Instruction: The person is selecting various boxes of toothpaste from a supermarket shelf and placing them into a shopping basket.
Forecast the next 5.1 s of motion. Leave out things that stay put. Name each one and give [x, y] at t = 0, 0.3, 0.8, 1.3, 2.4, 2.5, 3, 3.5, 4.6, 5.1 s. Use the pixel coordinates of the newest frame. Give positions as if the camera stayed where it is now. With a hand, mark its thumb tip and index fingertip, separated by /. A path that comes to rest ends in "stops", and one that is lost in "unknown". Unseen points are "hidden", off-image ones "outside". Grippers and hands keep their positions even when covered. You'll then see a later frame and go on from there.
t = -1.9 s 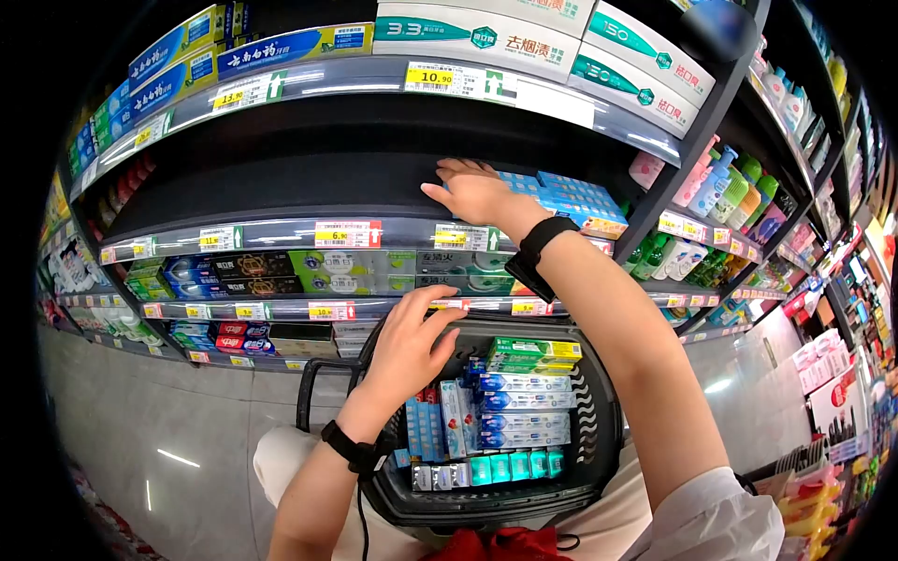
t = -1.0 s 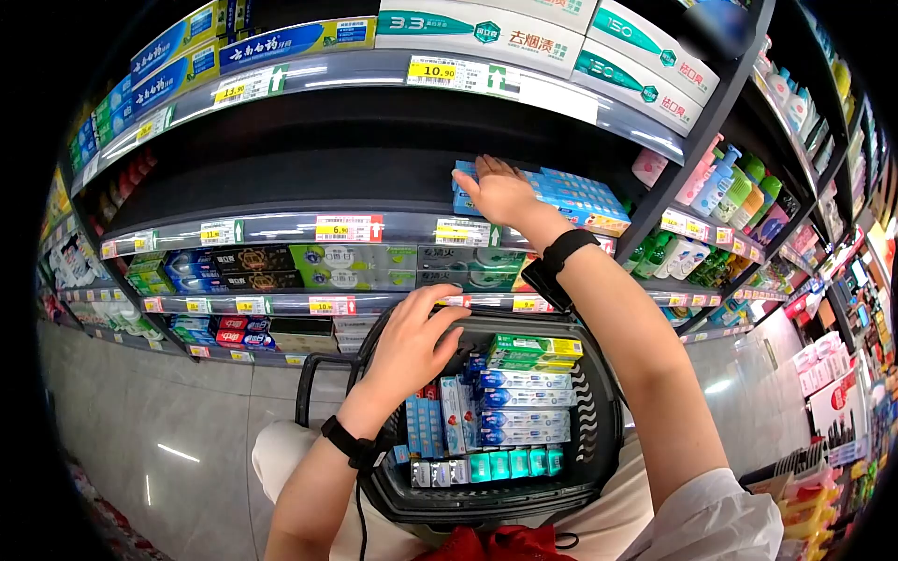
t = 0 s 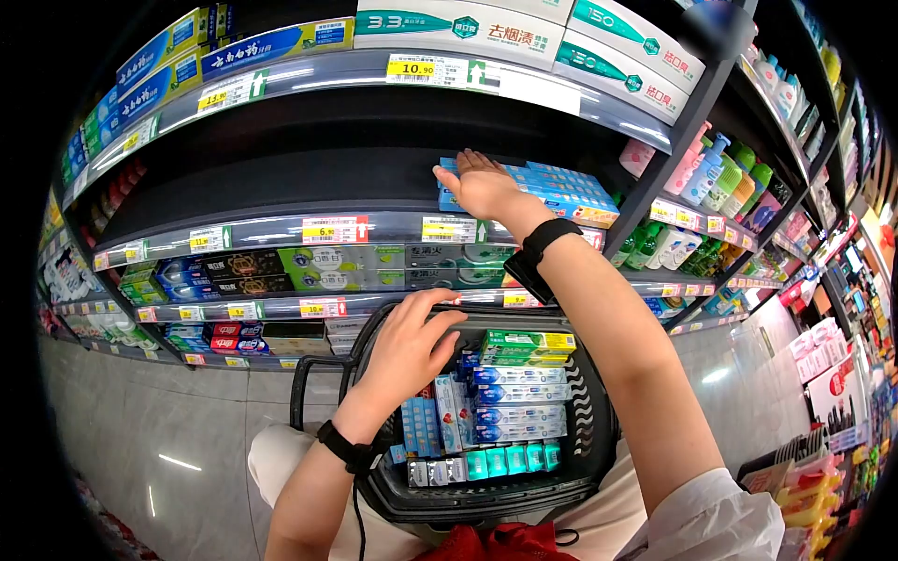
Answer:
blue and pink toothpaste box: [397, 453] [397, 453] [397, 453] [397, 453] hidden hidden [462, 426] [561, 349] [573, 341] [569, 340]
left hand: [452, 333]/[460, 315] [453, 333]/[461, 315] [452, 332]/[461, 313] [439, 326]/[445, 310] [387, 454]/[385, 439] [392, 456]/[389, 439] [421, 424]/[417, 403] [477, 369]/[492, 336] [475, 358]/[475, 325] [473, 357]/[476, 331]

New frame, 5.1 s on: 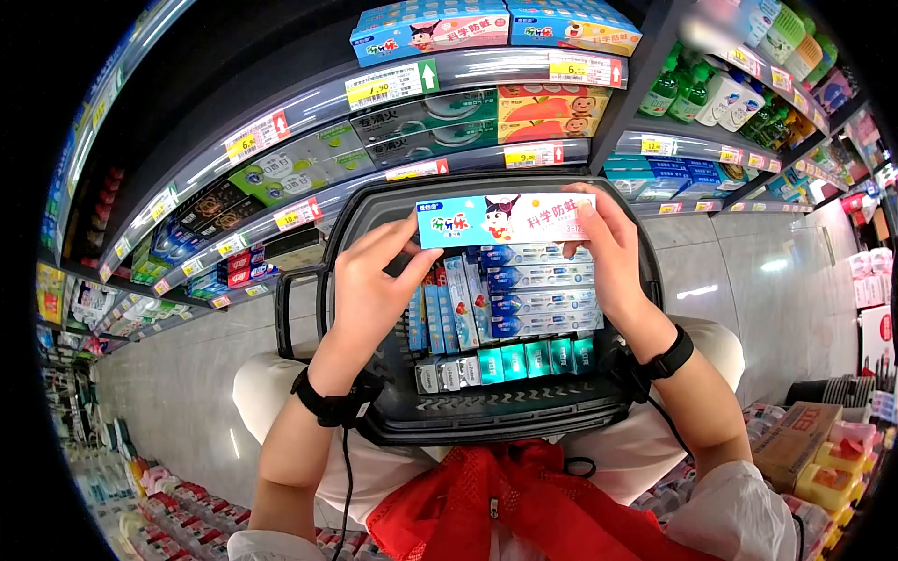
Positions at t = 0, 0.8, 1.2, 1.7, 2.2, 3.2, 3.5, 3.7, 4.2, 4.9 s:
group of blue and pink toothpaste boxes: [429, 27] [429, 27] [429, 27] [429, 27] [439, 23] [373, 29] [337, 23] [327, 35] stops
group of blue and yellow toothpaste boxes: [572, 24] [572, 24] [572, 24] [572, 24] [572, 24] [572, 24] [572, 24] [572, 24] [578, 21] [535, 13]
blue and pink toothpaste box: [505, 220] [465, 115] outside outside outside outside hidden hidden hidden hidden
left hand: [426, 247]/[423, 210] [386, 158]/[396, 101] outside outside outside [413, 24]/outside [439, 27]/outside [576, 39]/outside [592, 37]/outside [548, 31]/outside
right hand: [578, 201]/[562, 188] [563, 250]/[577, 189] [572, 237]/[583, 176] [576, 234]/[582, 181] [561, 241]/[561, 194] [578, 260]/[578, 220] [574, 257]/[576, 216] [553, 250]/[554, 212] [531, 218]/[529, 185] [523, 250]/[517, 217]

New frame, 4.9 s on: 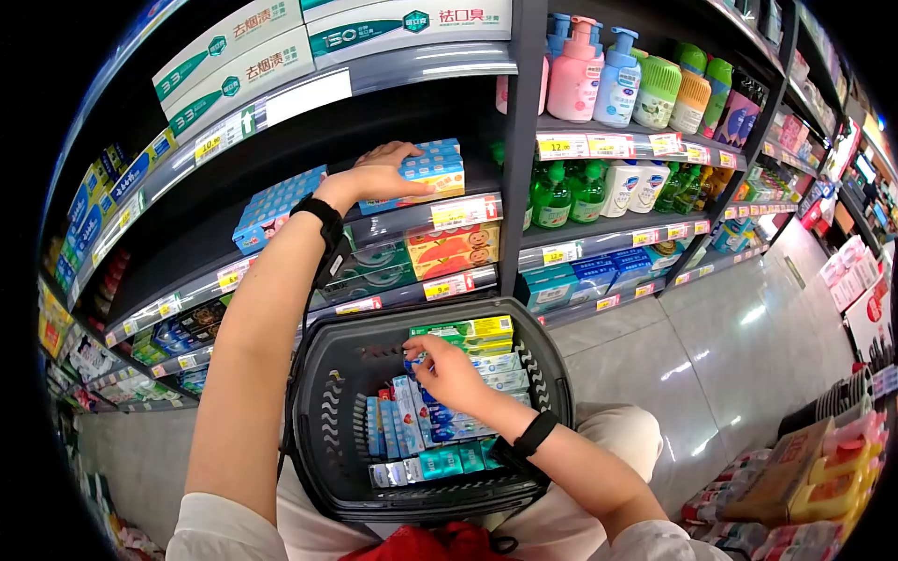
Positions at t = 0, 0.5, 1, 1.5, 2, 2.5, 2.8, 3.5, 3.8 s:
group of blue and yellow toothpaste boxes: [418, 174] [399, 178] [402, 176] [393, 172] stops
left hand: [428, 188]/[416, 151] [335, 138]/[353, 158] [340, 139]/[356, 162] [262, 133]/[272, 133] [212, 190]/[240, 203] [225, 187]/[247, 201] [231, 182]/[250, 196] [249, 182]/[260, 188] [255, 182]/[261, 188]
right hand: [417, 367]/[411, 343] [428, 123]/[457, 112] [443, 110]/[450, 136] [422, 103]/[443, 107] [293, 157]/[329, 152] [285, 159]/[309, 166] [288, 164]/[316, 166] [276, 178]/[307, 179] [274, 179]/[304, 177]

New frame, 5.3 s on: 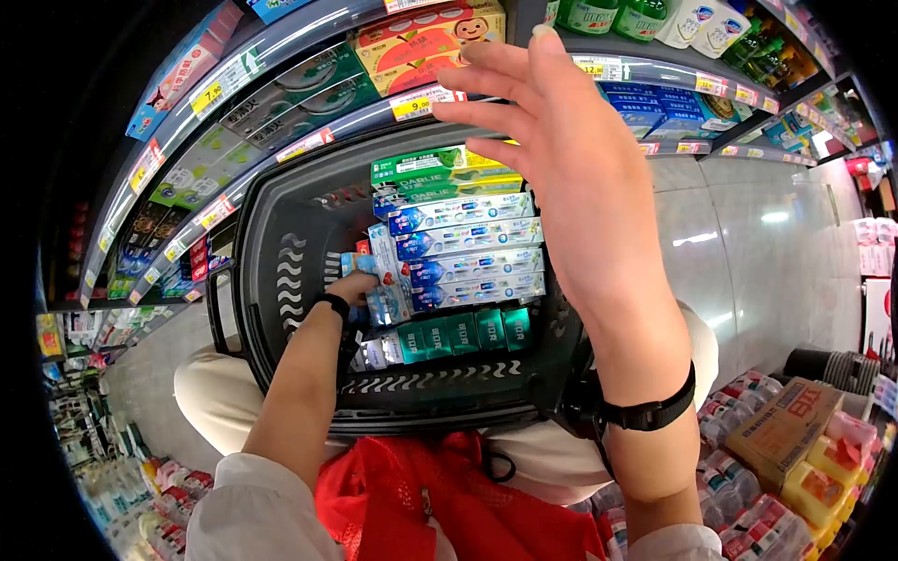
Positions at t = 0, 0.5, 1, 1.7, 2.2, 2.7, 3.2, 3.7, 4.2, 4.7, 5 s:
blue and pink toothpaste box: [363, 273] [363, 273] [365, 271] [347, 249] [302, 209] [287, 217] [315, 220] [286, 211] hidden [216, 9] [202, 25]
left hand: [380, 278]/[375, 276] [377, 252]/[386, 256] [375, 266]/[367, 263] [342, 245]/[338, 233] [256, 220]/[268, 170] [275, 254]/[298, 222] [245, 232]/[277, 216] [233, 257]/[229, 214] [115, 200]/[129, 173] [106, 211]/[120, 183] [105, 210]/[120, 181]
right hand: [552, 38]/[466, 73] [523, 38]/[454, 80] [551, 29]/[473, 70] [547, 35]/[478, 64] [352, 247]/[374, 201] [314, 291]/[320, 285] [360, 182]/[369, 178] [342, 220]/[318, 163] unknown

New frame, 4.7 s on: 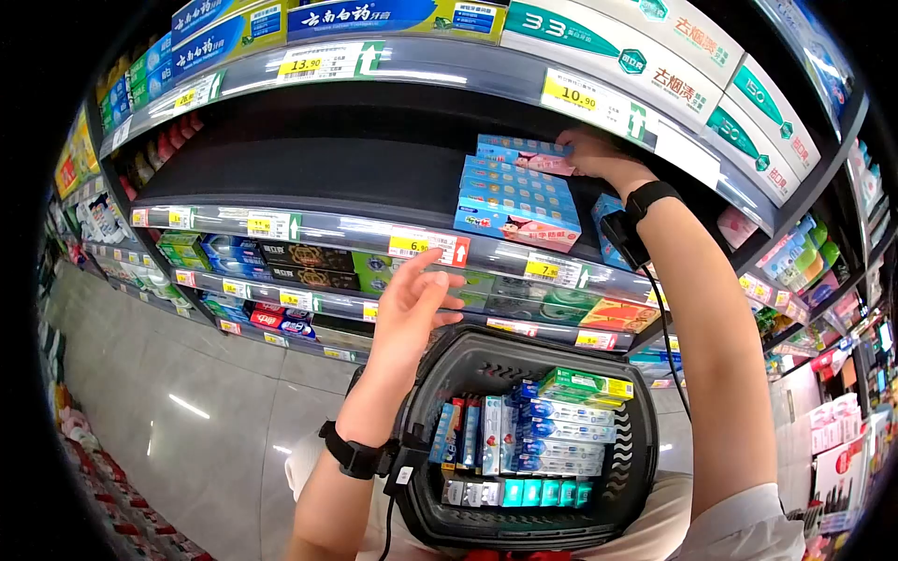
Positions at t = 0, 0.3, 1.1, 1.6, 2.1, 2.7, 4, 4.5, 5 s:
blue and pink toothpaste box: [470, 435] [470, 435] [470, 435] [470, 435] [470, 435] [467, 431] [575, 440] [596, 412] [599, 423]
left hand: [444, 271]/[444, 250] [446, 270]/[449, 249] [440, 266]/[448, 251] [508, 323]/[507, 349] [495, 408]/[492, 395] [473, 434]/[463, 437] [569, 429]/[568, 423] [555, 401]/[549, 384] [565, 426]/[579, 397]
right hand: [567, 159]/[564, 139] [555, 169]/[551, 158] [513, 154]/[520, 146] [572, 423]/[560, 401] [661, 393]/[635, 393] [676, 375]/[648, 373] [599, 419]/[587, 410] [625, 407]/[610, 398] [612, 433]/[619, 413]

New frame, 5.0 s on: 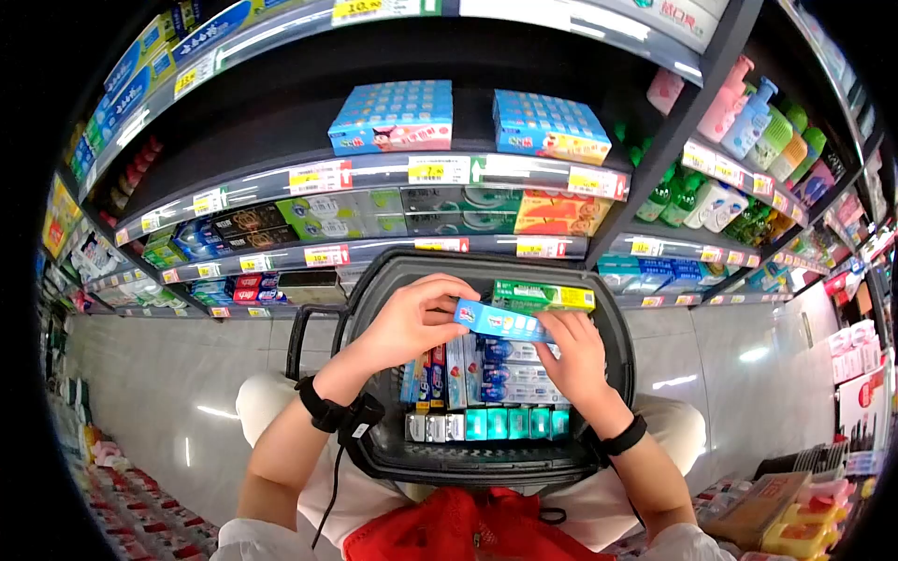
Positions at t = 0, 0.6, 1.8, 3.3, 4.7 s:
blue and pink toothpaste box: [505, 323] [402, 56] [388, 79] hidden hidden
blue and yellow toothpaste box: [411, 380] [411, 380] [411, 380] [411, 380] [483, 337]
left hand: [461, 327]/[472, 294] [311, 201]/[327, 185] unknown
right hand: [544, 341]/[542, 315] [447, 49]/[450, 45] [438, 78]/[427, 74] [549, 325]/[548, 305] [544, 328]/[552, 303]

